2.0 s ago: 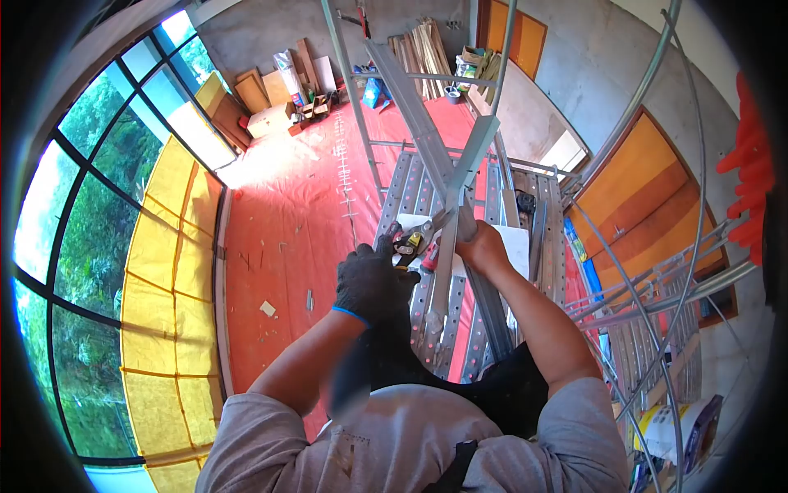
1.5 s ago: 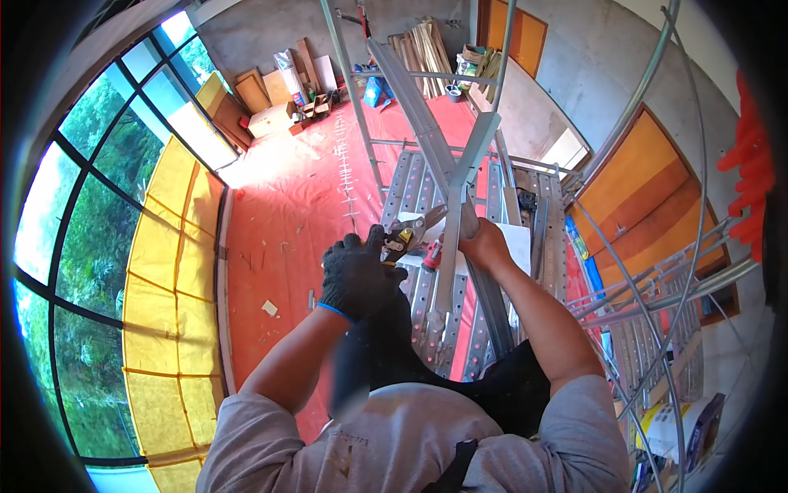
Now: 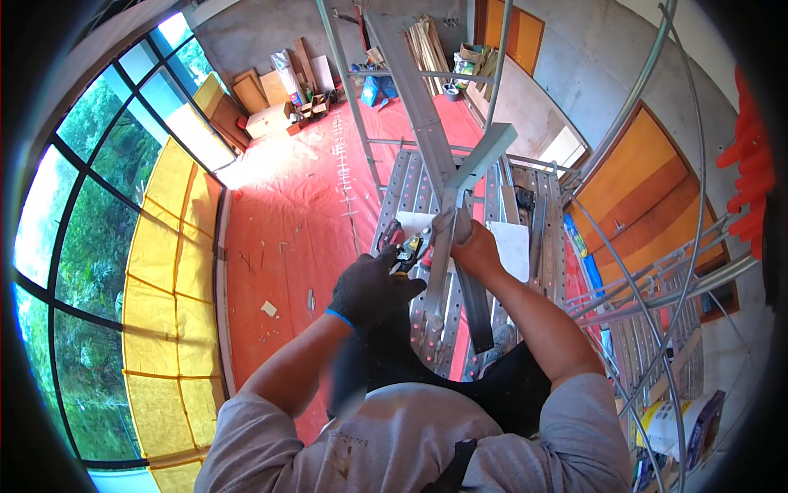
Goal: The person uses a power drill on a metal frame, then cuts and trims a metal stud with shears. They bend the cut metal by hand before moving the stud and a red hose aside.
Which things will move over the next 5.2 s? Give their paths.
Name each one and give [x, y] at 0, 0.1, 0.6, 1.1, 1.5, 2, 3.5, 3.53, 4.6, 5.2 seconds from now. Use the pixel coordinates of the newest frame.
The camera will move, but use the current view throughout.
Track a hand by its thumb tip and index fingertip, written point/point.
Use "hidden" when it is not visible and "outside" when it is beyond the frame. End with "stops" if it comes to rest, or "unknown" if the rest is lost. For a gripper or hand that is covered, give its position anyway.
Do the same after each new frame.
yellow-handled tin snips: [411, 250] [411, 248] [390, 223] [381, 219] [371, 216] [380, 238] [390, 233] [389, 229] [375, 230] [380, 238]
metal stud with cut flaps: [449, 197] [452, 196] [455, 194] [444, 204] [434, 213] [434, 228] [439, 240] [438, 241] [422, 266] [420, 275]
left hand: [420, 289]/[396, 261] [412, 286]/[388, 251] [371, 264]/[366, 211] [357, 253]/[362, 202] [343, 241]/[357, 196] [345, 258]/[361, 223] [354, 237]/[365, 220] [352, 235]/[364, 216] [335, 226]/[364, 206] [345, 232]/[369, 214]
right hand: [444, 244]/[459, 229] [446, 243]/[460, 229] [450, 248]/[467, 225] [448, 259]/[463, 231] [451, 268]/[462, 239] [458, 276]/[465, 249] [468, 275]/[471, 247] [468, 275]/[471, 248] [464, 284]/[458, 263] [463, 292]/[458, 274]

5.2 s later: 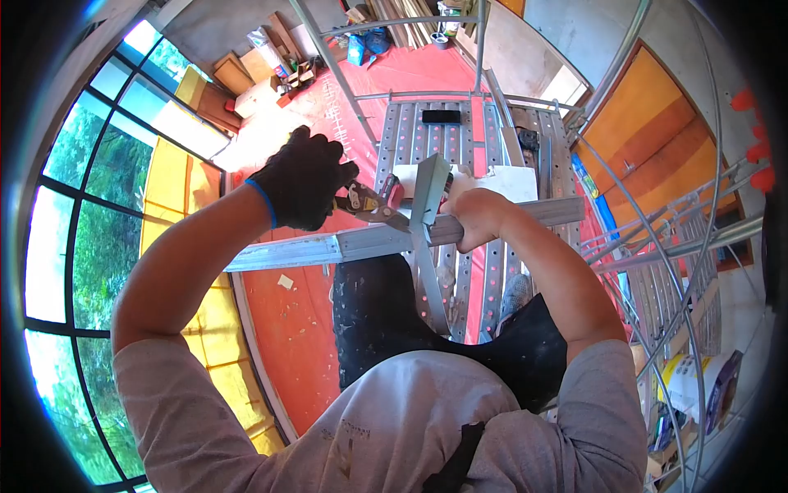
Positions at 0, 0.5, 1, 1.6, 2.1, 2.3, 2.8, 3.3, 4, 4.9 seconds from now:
yellow-handled tin snips: [362, 200] [363, 205] [356, 215] [351, 209] [350, 206] [348, 207] [354, 201] [354, 205] [331, 240] [405, 202]
metal stud with cut flaps: [416, 233] [418, 234] [416, 231] [417, 231] [413, 230] [412, 230] [412, 232] [412, 232] [412, 226] [464, 138]
left hand: [322, 200]/[345, 176] [323, 204]/[339, 188] [315, 217]/[329, 200] [310, 211]/[315, 201] [306, 207]/[320, 185] [308, 210]/[322, 186] [313, 199]/[333, 176] [315, 201]/[322, 191] [300, 263]/[298, 241] [418, 247]/[387, 224]
right hand: [465, 248]/[459, 227] [466, 248]/[457, 229] [470, 243]/[458, 220] [466, 242]/[452, 216] [463, 238]/[440, 210] [460, 235]/[413, 201] [456, 239]/[415, 212] [459, 233]/[411, 204] [456, 237]/[419, 204] [480, 169]/[485, 119]

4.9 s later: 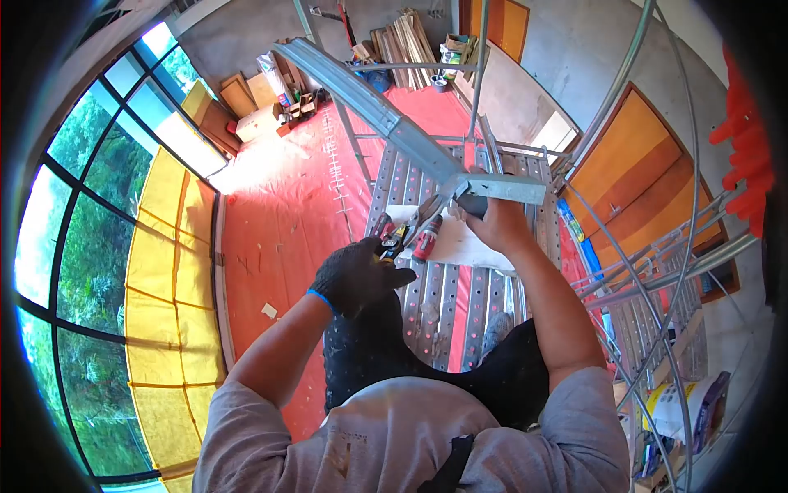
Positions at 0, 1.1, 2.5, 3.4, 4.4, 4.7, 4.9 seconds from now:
yellow-handled tin snips: [400, 238] [410, 212] [429, 203] [435, 202] [414, 198] [409, 211] [411, 215]
metal stud with cut flaps: [456, 184] [459, 174] [471, 165] [473, 163] [479, 169] [467, 177] [464, 182]
left hand: [410, 278]/[382, 256] [402, 251]/[389, 226] [418, 235]/[412, 221] [441, 242]/[412, 220] [411, 241]/[394, 211] [407, 250]/[397, 226] [405, 253]/[396, 232]
right hand: [468, 211]/[475, 167] [464, 211]/[476, 176] [472, 202]/[490, 169] [473, 202]/[492, 170] [490, 205]/[498, 177] [481, 209]/[487, 183] [481, 213]/[484, 186]

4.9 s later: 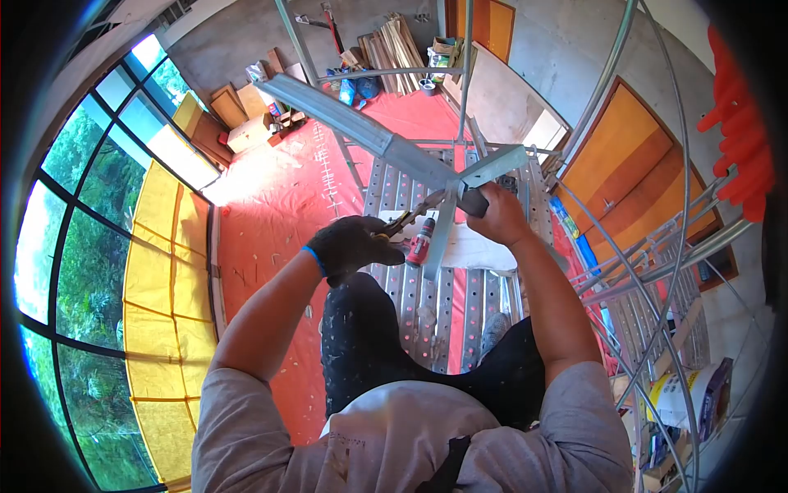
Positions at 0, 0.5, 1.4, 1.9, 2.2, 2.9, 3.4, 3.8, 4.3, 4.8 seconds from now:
yellow-handled tin snips: [401, 221] [390, 248] [392, 249] [384, 253] [387, 254] [393, 260] [404, 268] [402, 246] [399, 242] [386, 251]
metal stud with cut flaps: [453, 185] [434, 213] [435, 217] [436, 215] [439, 211] [443, 202] [443, 205] [439, 198] [442, 202] [436, 217]
left hand: [396, 258]/[387, 238] [388, 282]/[368, 285] [382, 290]/[382, 285] [367, 286]/[365, 285] [372, 284]/[378, 279] [381, 274]/[395, 283] [398, 300]/[406, 298] [397, 283]/[383, 266] [393, 278]/[379, 253] [383, 289]/[372, 268]
right hand: [471, 215]/[473, 188] [465, 236]/[455, 204] [466, 239]/[457, 211] [466, 237]/[457, 209] [466, 235]/[461, 211] [471, 232]/[464, 202] [471, 234]/[462, 204] [463, 225]/[458, 196] [469, 230]/[463, 200] [468, 240]/[457, 209]

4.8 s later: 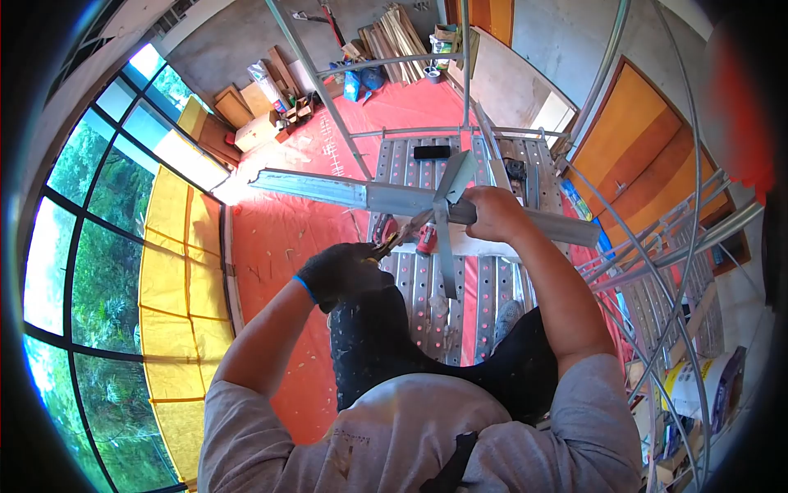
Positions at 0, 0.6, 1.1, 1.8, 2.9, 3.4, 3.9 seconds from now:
yellow-handled tin snips: [389, 243] [383, 247] [377, 250] [385, 242] [391, 248] [413, 222] [449, 192]
metal stud with cut flaps: [440, 206] [430, 204] [423, 203] [427, 195] [428, 208] [450, 179] [485, 151]
left hand: [386, 281]/[376, 260] [378, 279]/[374, 272] [371, 277]/[373, 275] [382, 282]/[370, 271] [381, 283]/[369, 270] [408, 259]/[393, 238] [442, 221]/[435, 209]
right hand: [474, 228]/[462, 196] [460, 231]/[454, 209] [448, 233]/[448, 207] [448, 231]/[448, 200] [461, 235]/[452, 203] [471, 210]/[470, 170] [498, 185]/[507, 149]

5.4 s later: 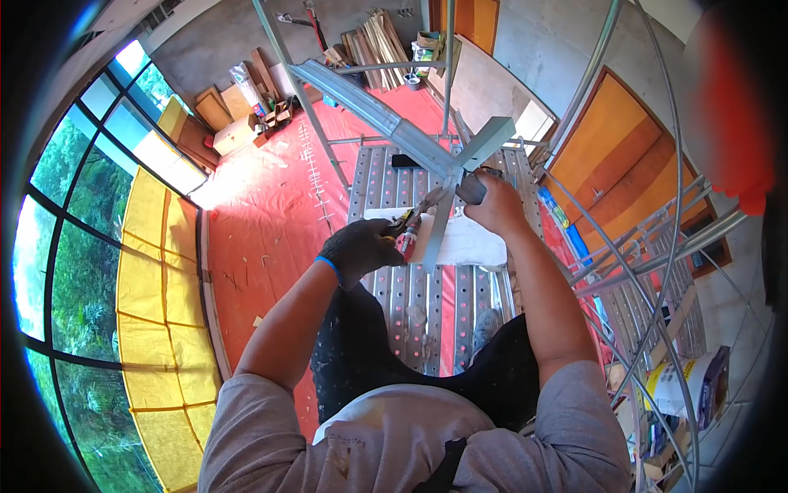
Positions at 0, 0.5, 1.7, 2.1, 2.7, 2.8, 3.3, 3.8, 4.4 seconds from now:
yellow-handled tin snips: [405, 221] [408, 223] [439, 231] [439, 232] [437, 230] [446, 230] [433, 227] [444, 222] [423, 212]
metal stud with cut flaps: [453, 173] [458, 175] [486, 192] [474, 193] [476, 186] [479, 179] [476, 182] [485, 182] [517, 170]
left hand: [400, 261]/[393, 237] [402, 267]/[397, 243] [433, 267]/[432, 250] [434, 265]/[425, 246] [429, 268]/[437, 258] [432, 269]/[440, 259] [431, 255]/[431, 245] [439, 248]/[442, 247] [421, 248]/[413, 234]
right hand: [471, 207]/[471, 167] [476, 208]/[475, 170] [502, 222]/[502, 194] [495, 221]/[491, 186] [488, 215]/[493, 185] [482, 206]/[490, 177] [487, 210]/[494, 184] [488, 215]/[494, 190] [508, 203]/[518, 182]

